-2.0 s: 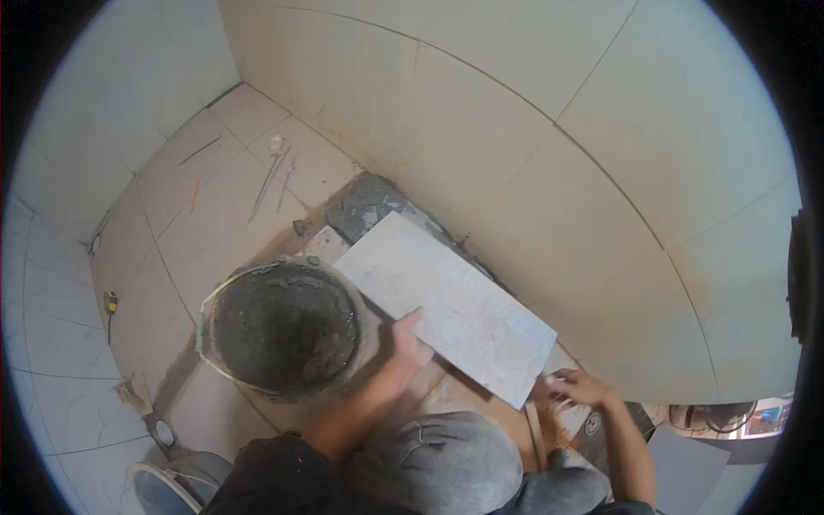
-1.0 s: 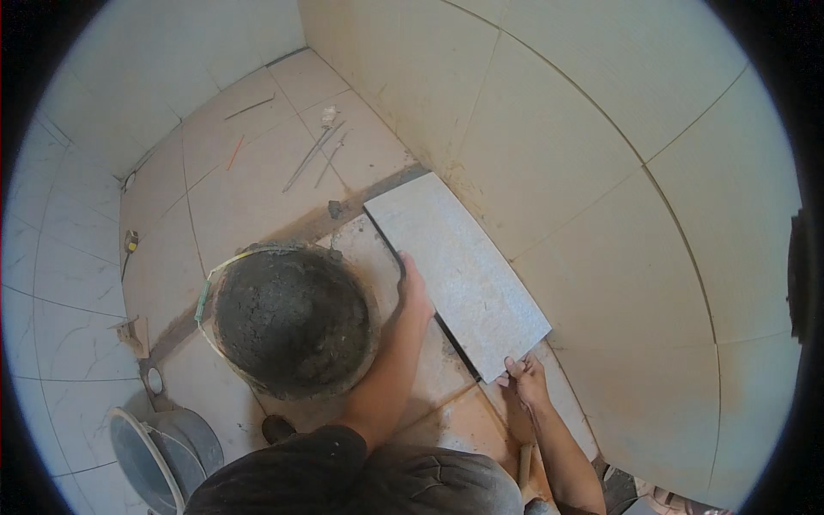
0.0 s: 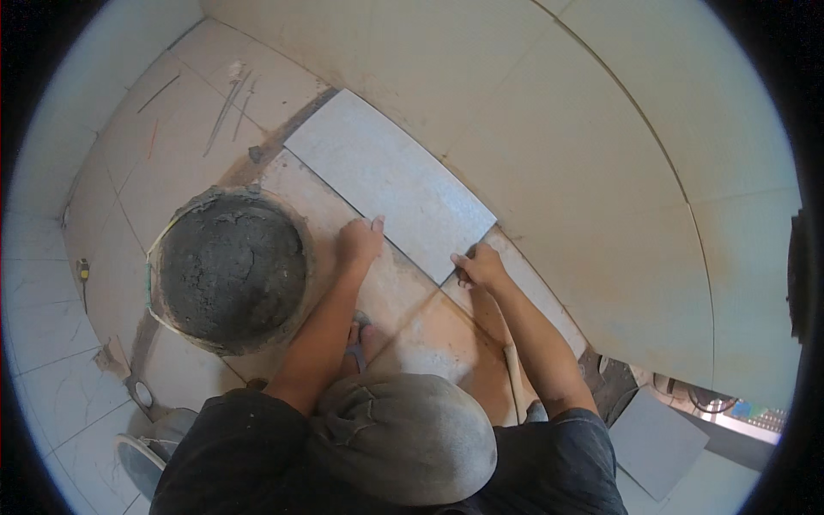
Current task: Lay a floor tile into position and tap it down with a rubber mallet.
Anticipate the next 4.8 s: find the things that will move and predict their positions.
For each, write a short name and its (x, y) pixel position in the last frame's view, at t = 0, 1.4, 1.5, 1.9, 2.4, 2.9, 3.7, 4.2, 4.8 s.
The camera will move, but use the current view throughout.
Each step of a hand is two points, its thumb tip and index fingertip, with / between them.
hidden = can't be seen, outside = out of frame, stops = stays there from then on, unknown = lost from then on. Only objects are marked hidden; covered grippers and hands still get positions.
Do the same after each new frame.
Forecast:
grey rubber mallet with wooden handle: hidden hidden (544, 419) (535, 417) (533, 433) (536, 421) (573, 378) (522, 303) (450, 246)
left hand: (381, 219)/(374, 240) (291, 135)/(269, 130) (291, 142)/(273, 124) (328, 154)/(307, 134) (328, 151)/(316, 124) (330, 160)/(337, 123) (449, 268)/(458, 218) (434, 265)/(441, 205) (384, 244)/(381, 177)
right hand: (452, 259)/(462, 271) (513, 408)/(522, 393) (510, 411)/(519, 398) (518, 421)/(535, 412) (520, 437)/(534, 442) (542, 442)/(553, 428) (571, 390)/(580, 383) (512, 338)/(514, 335) (440, 289)/(446, 290)

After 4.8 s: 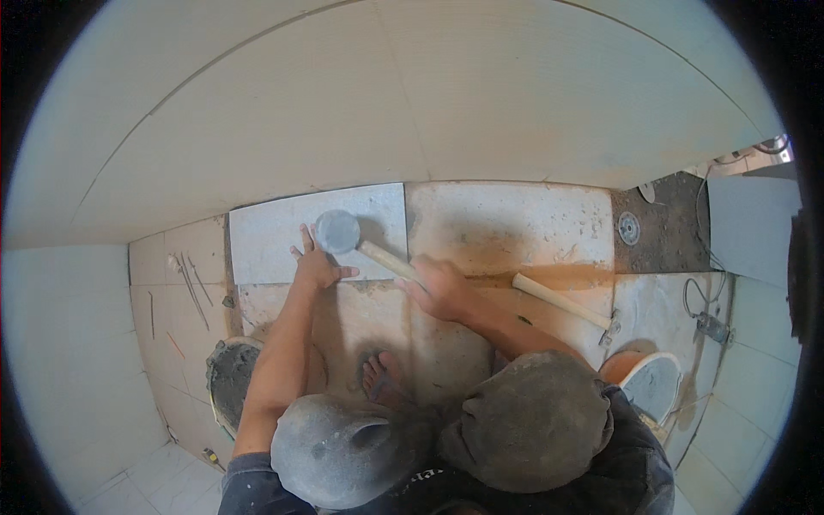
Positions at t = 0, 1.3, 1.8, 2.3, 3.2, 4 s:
grey rubber mallet with wooden handle: (369, 250) (373, 231) (385, 239) (356, 218) (317, 234) (329, 231)
left hand: (356, 276)/(312, 232) (361, 275)/(315, 226) (366, 271)/(319, 222) (339, 254)/(307, 234) (325, 275)/(313, 276) (331, 272)/(304, 263)
right hand: (402, 284)/(417, 274) (412, 265)/(428, 253) (416, 264)/(430, 252) (406, 254)/(417, 245) (368, 256)/(375, 244) (376, 249)/(387, 237)

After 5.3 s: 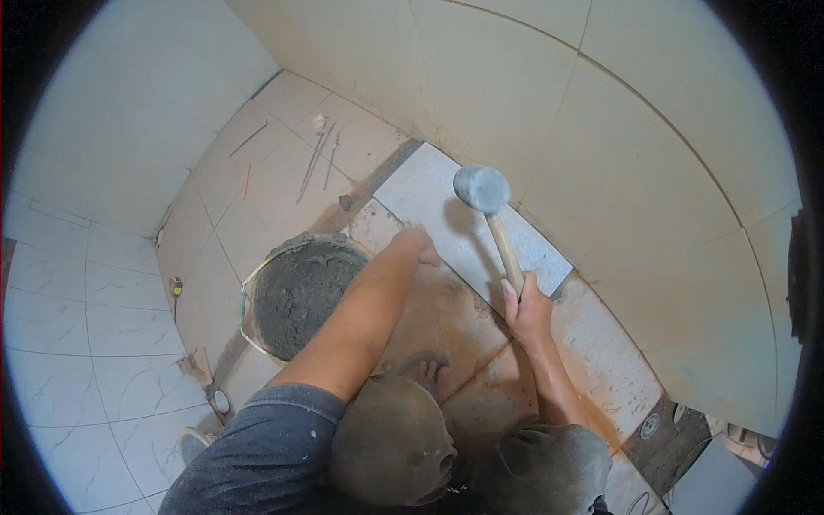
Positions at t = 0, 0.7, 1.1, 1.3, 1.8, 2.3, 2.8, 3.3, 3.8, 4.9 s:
grey rubber mallet with wooden handle: (496, 225) (498, 225) (512, 232) (487, 236) (499, 241) (523, 268) (535, 252) (515, 258) (566, 59) (490, 188)
left hand: (440, 267)/(416, 225) (436, 267)/(416, 222) (438, 270)/(419, 222) (426, 265)/(405, 221) (435, 270)/(419, 226) (439, 272)/(427, 237) (431, 263)/(419, 234) (419, 261)/(415, 224) (495, 279)/(451, 239) (480, 277)/(445, 255)
right hand: (507, 285)/(523, 285) (507, 290)/(522, 289) (512, 289)/(528, 288) (505, 291)/(520, 290) (511, 303)/(525, 299) (525, 319)/(539, 317) (529, 316)/(542, 316) (521, 310)/(536, 312) (571, 194)/(577, 191) (488, 236)/(498, 234)

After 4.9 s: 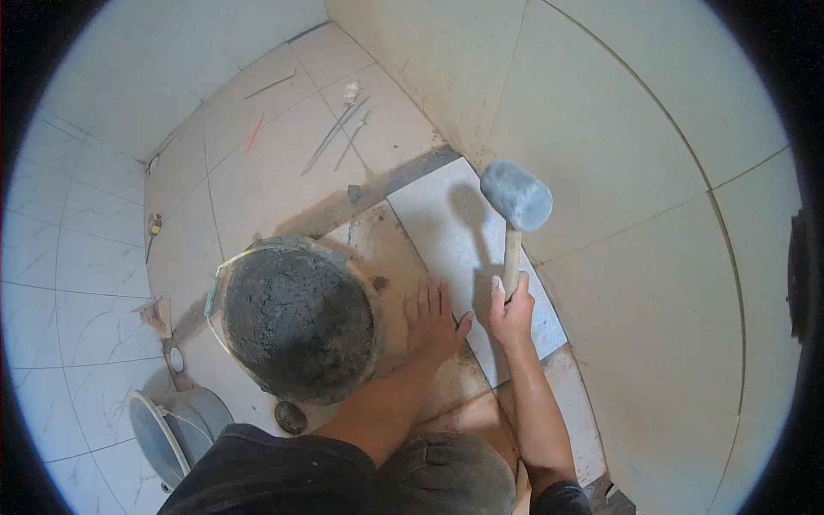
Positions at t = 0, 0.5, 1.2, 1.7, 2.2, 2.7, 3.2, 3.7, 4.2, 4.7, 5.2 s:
grey rubber mallet with wooden handle: (514, 233) (475, 241) (481, 238) (485, 224) (501, 248) (485, 253) (528, 246) (560, 345) (532, 345) (561, 347) (547, 361)
right hand: (495, 283)/(505, 283) (490, 287)/(502, 284) (494, 289)/(508, 285) (491, 289)/(506, 282) (490, 292)/(506, 284) (496, 307)/(512, 298) (519, 316)/(534, 306) (551, 381)/(565, 367) (525, 394)/(537, 390) (534, 395)/(547, 389) (533, 398)/(547, 393)

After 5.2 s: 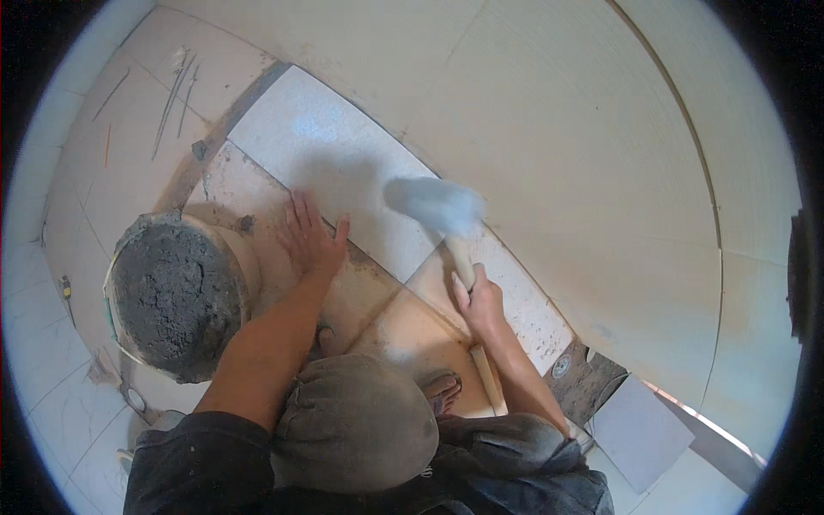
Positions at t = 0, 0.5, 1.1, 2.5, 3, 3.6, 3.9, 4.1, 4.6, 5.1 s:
grey rubber mallet with wooden handle: (452, 237) (457, 218) (416, 200) (396, 158) (464, 26) (350, 75) (320, 127) (349, 85) (364, 107) (314, 132)
right hand: (453, 280)/(466, 270) (457, 280)/(471, 263) (445, 253)/(458, 245) (409, 219)/(419, 200) (414, 143)/(423, 132) (350, 153)/(363, 150) (353, 170)/(365, 158) (334, 149)/(350, 135) (344, 152)/(360, 140) (350, 168)/(363, 153)

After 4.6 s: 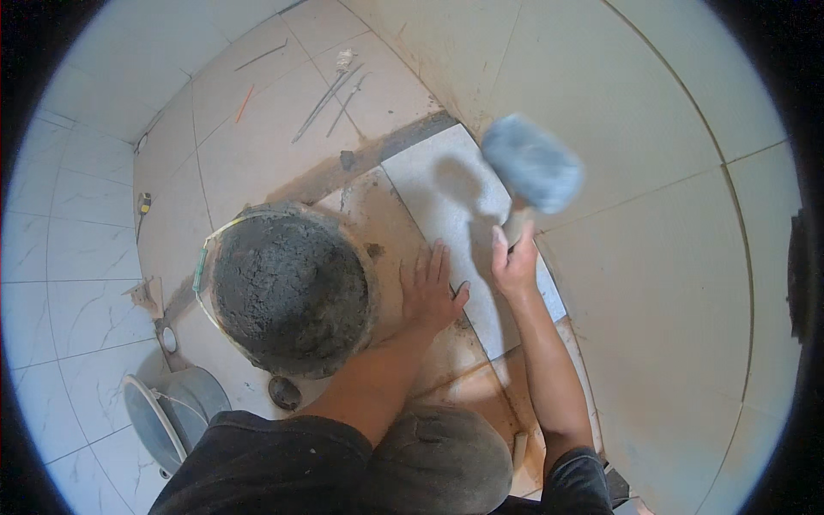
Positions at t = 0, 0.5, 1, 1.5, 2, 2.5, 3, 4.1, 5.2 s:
grey rubber mallet with wooden handle: (521, 200) (466, 200) (472, 185) (483, 162) (531, 195) (492, 198) (474, 199) (502, 196) (543, 199)
right hand: (492, 232)/(507, 226) (486, 245)/(501, 236) (483, 251)/(497, 239) (486, 245)/(502, 230) (494, 241)/(509, 231) (490, 247)/(504, 238) (494, 257)/(508, 248) (512, 255)/(526, 246) (513, 243)/(527, 235)

